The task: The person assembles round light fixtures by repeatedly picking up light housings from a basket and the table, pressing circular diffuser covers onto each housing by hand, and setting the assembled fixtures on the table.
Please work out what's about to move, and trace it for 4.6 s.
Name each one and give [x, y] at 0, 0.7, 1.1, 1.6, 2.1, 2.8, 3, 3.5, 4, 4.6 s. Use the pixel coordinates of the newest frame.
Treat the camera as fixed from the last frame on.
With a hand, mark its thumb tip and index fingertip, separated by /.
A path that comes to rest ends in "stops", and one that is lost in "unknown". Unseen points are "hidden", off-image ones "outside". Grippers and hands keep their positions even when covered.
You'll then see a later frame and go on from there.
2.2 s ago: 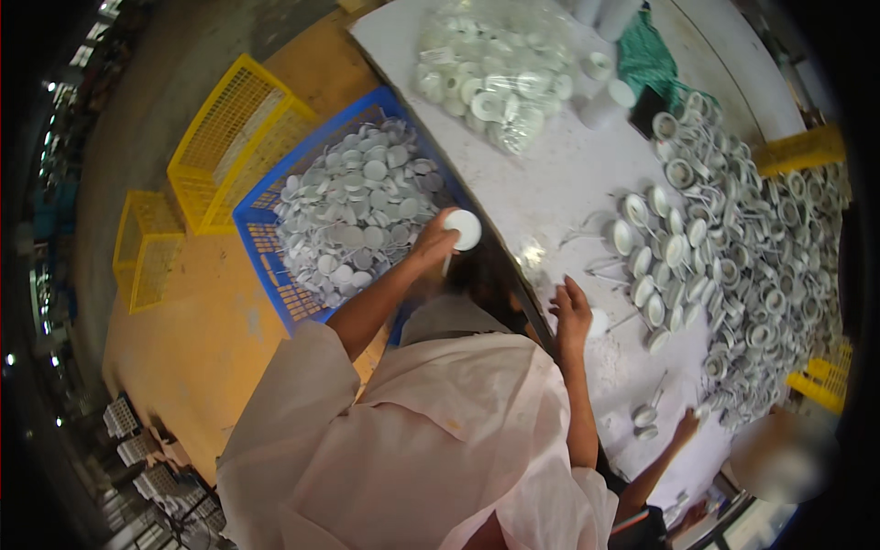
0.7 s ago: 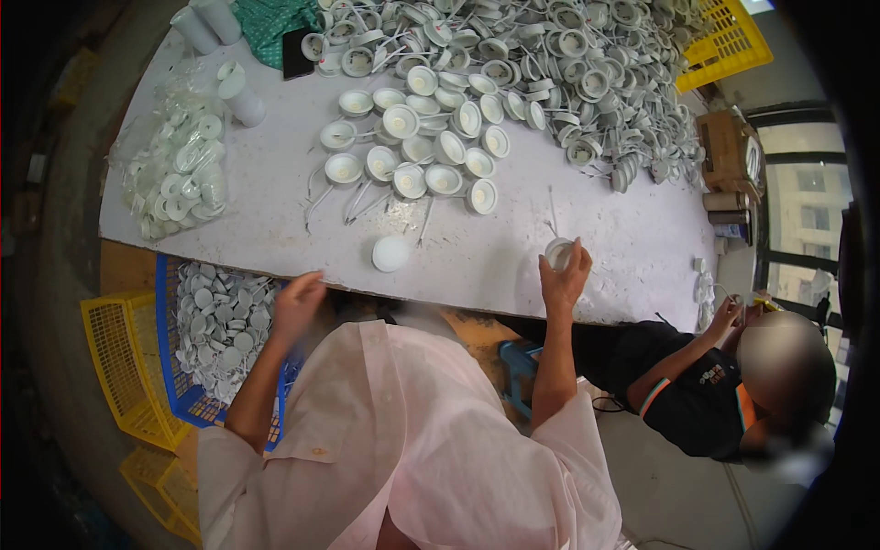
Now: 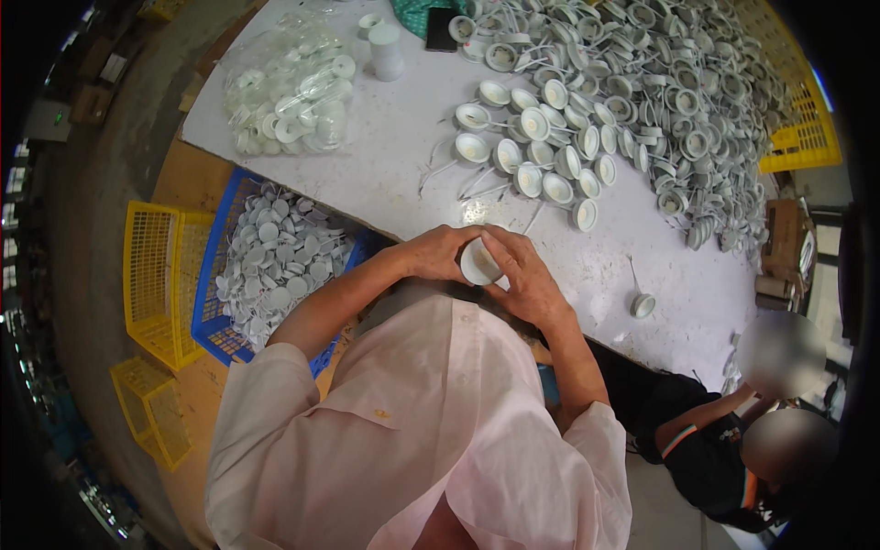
white round light housing with wire: [481, 261] [416, 235] [429, 233] [465, 235] [477, 238] [472, 239] [472, 243] [462, 229] [276, 272] hidden
white round light housing with wire: [642, 305] [642, 305] [642, 305] [642, 305] [642, 305] [642, 305] [642, 305] [642, 305] [642, 302] [589, 261]
white circular diffuser cover: hidden [500, 238] [513, 248] [518, 241] [476, 238] [471, 233] [469, 237] [428, 223] [269, 270] hidden
left hand: [475, 287]/[490, 238] [433, 264]/[427, 220] [438, 268]/[433, 217] [464, 268]/[461, 213] [468, 269]/[473, 213] [465, 243]/[466, 215] [462, 242]/[466, 216] [428, 231]/[421, 202] [269, 275]/[263, 263] [267, 280]/[260, 272]
right hand: [492, 287]/[483, 235] [505, 241]/[514, 244] [520, 252]/[516, 258] [524, 260]/[522, 246] [493, 269]/[482, 241] [486, 263]/[475, 242] [483, 267]/[474, 245] [518, 268]/[529, 241] [626, 296]/[652, 305] [566, 268]/[610, 248]

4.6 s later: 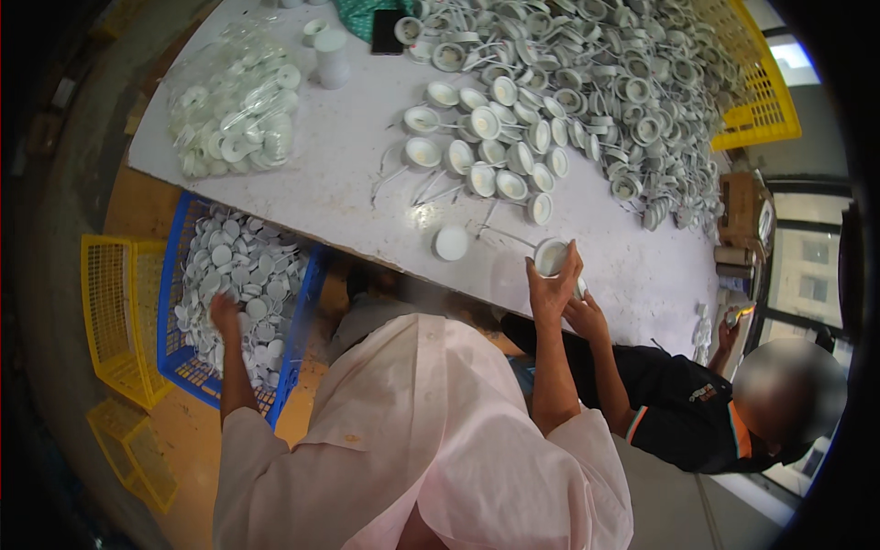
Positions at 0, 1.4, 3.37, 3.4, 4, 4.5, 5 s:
white round light housing with wire: [553, 257] [390, 257] [423, 249] [423, 249] [424, 255] stops
white circular diffuser cover: hidden [463, 241] [437, 249] [436, 249] [424, 252] stops
left hand: [231, 301]/[223, 293] [396, 284]/[390, 236] [424, 282]/[423, 222] [424, 283]/[423, 223] [417, 268]/[425, 227] stops
right hand: [530, 265]/[573, 242] [472, 240]/[479, 242] [442, 249]/[451, 253] [440, 250]/[450, 253] [427, 252]/[443, 254] [428, 256]/[446, 262] [425, 255]/[444, 261]

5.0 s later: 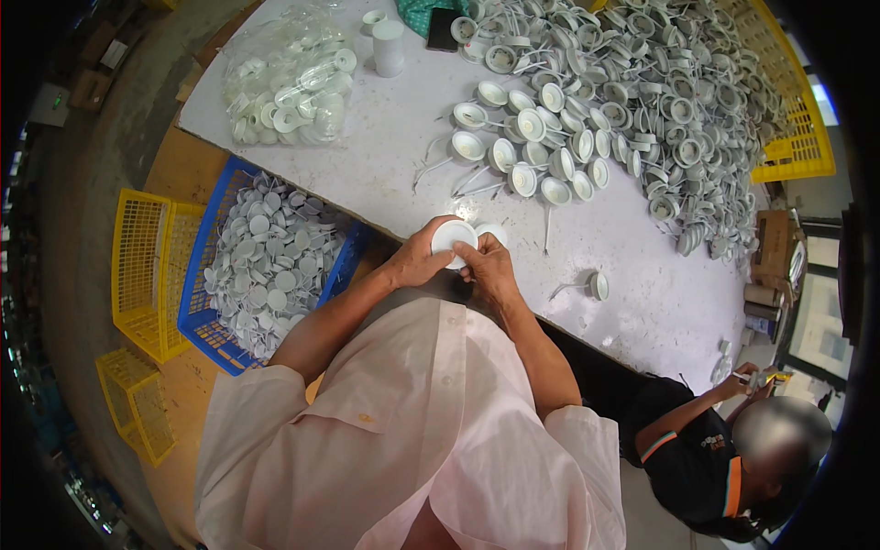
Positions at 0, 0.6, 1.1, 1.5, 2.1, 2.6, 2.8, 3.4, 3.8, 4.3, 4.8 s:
white round light housing with wire: [454, 243] [401, 230] [265, 265] hidden hidden hidden hidden hidden hidden hidden hidden
white round light housing with wire: [598, 286] [598, 286] [591, 277] [574, 260] [561, 252] [493, 252] [484, 251] [437, 231] [409, 230] [421, 230] [453, 231]
white circular diffuser cover: [454, 242] [401, 229] [265, 263] hidden hidden hidden hidden hidden hidden hidden hidden
white circular diffuser cover: hidden hidden hidden hidden hidden hidden hidden [487, 238] [499, 235] [505, 241] [481, 238]
left hand: [450, 255]/[457, 221] [406, 232]/[403, 210] [266, 271]/[259, 256] [227, 294]/[217, 286] [300, 262]/[297, 253] [489, 283]/[495, 221] [480, 280]/[484, 221] [444, 264]/[437, 204] [423, 255]/[408, 210] [431, 255]/[420, 211] [456, 261]/[454, 210]
right hand: [456, 244]/[474, 253] [506, 249]/[521, 242] [582, 280]/[611, 281] [561, 267]/[592, 264] [542, 257]/[572, 248] [477, 268]/[514, 236] [469, 267]/[505, 234] [498, 238]/[503, 222] [492, 240]/[516, 233] [511, 243]/[515, 252] [500, 245]/[502, 229]

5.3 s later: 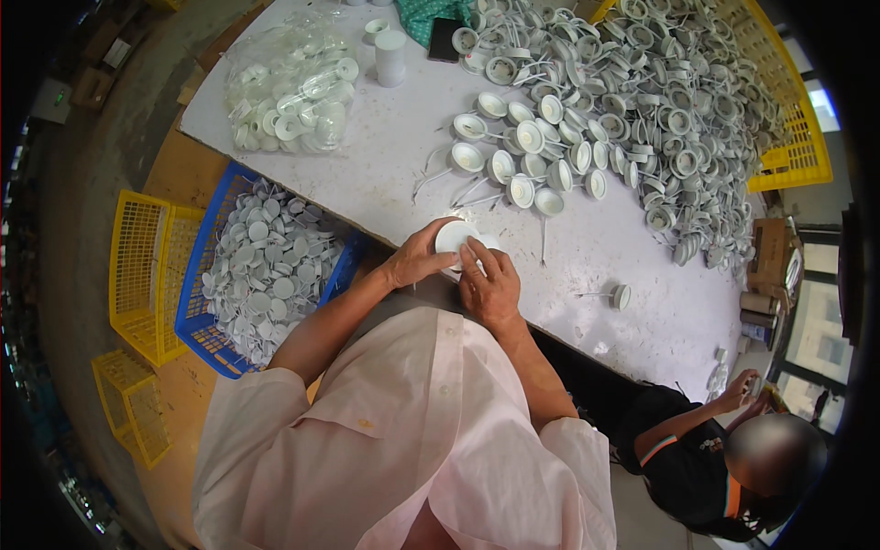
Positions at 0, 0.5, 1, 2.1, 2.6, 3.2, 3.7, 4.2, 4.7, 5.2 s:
white round light housing with wire: [458, 243] [459, 244] [458, 248] [314, 247] [235, 287] hidden hidden hidden hidden hidden
white round light housing with wire: [620, 296] [620, 296] [620, 296] [620, 296] [615, 291] [517, 246] [427, 243] [396, 228] [404, 232] [404, 231]
white circular diffuser cover: [458, 242] [459, 242] [458, 246] [314, 247] [235, 287] hidden hidden hidden hidden hidden
white circular diffuser cover: hidden hidden hidden hidden hidden hidden hidden [488, 249] [492, 252] [502, 262]
left hand: [456, 260]/[460, 223] [454, 254]/[462, 221] [457, 255]/[465, 222] [320, 246]/[314, 234] [236, 281]/[228, 279] [330, 249]/[329, 237] [439, 279]/[435, 225] [412, 255]/[396, 215] [418, 261]/[401, 216] [419, 259]/[404, 215]
right hand: [468, 274]/[463, 250] [471, 272]/[465, 251] [471, 277]/[466, 254] [599, 285]/[629, 291] [602, 286]/[628, 298] [510, 264]/[549, 236] [440, 279]/[458, 235] [488, 251]/[500, 251] [503, 258]/[507, 258] [510, 267]/[512, 271]

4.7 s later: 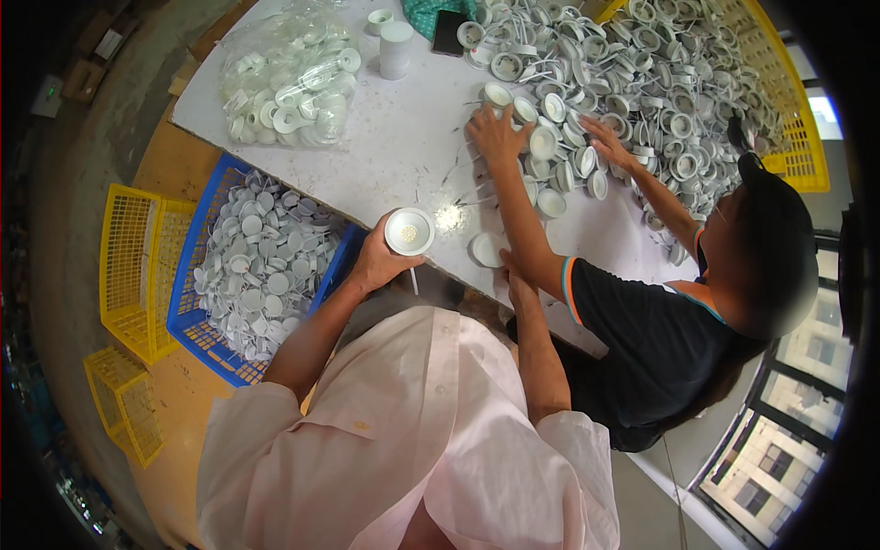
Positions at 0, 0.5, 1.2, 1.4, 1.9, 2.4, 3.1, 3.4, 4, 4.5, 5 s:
white round light housing with wire: [410, 231] [410, 229] [449, 240] [454, 243] [471, 255] [476, 257] [473, 260] [468, 256] [281, 253] [236, 310] [217, 327]
white circular diffuser cover: [492, 249] [503, 260] [491, 252] [488, 253] [464, 251] [466, 251] [461, 255] [457, 251] [282, 252] [240, 309] [221, 326]
left hand: [422, 260]/[404, 213] [423, 257]/[407, 212] [453, 270]/[445, 213] [455, 273]/[450, 216] [459, 283]/[465, 223] [462, 258]/[468, 227] [461, 251]/[465, 236] [459, 258]/[461, 232] [284, 257]/[271, 245] [241, 310]/[230, 308] [220, 325]/[208, 330]
right hand: [503, 255]/[507, 256] [511, 265]/[513, 269] [492, 258]/[493, 262] [488, 255]/[488, 259] [469, 252]/[480, 248] [468, 255]/[483, 250] [460, 258]/[478, 262] [470, 253]/[481, 258] [479, 274]/[515, 235] [486, 255]/[504, 220] [492, 248]/[496, 211]

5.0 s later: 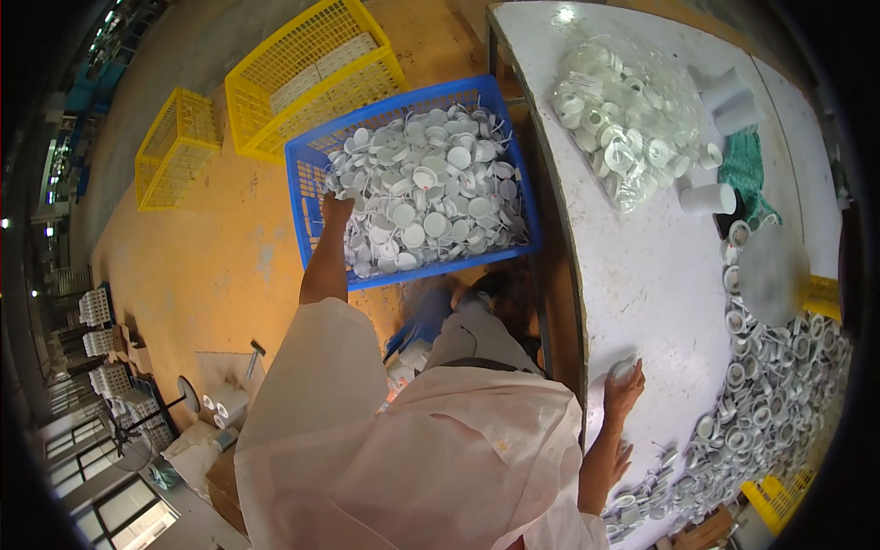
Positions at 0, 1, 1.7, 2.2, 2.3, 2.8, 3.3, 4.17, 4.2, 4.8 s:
stack of white diffuser covers: [719, 198] [719, 198] [719, 198] [719, 198] [719, 198] [719, 198] [719, 198] [729, 200] [729, 202] [737, 284]
left hand: [349, 200]/[332, 191] [427, 262]/[428, 255] [474, 263]/[470, 261] [458, 321]/[456, 318] [459, 329]/[456, 327] [684, 260]/[701, 208] [689, 199]/[709, 181] [700, 200]/[715, 189] [700, 200]/[715, 189] [708, 264]/[728, 261]
right hand: [613, 377]/[641, 360] [608, 386]/[630, 366] [607, 367]/[636, 345] [613, 367]/[639, 343] [613, 370]/[645, 347] [620, 398]/[647, 400] [577, 408]/[596, 419] [584, 415]/[597, 418] stops

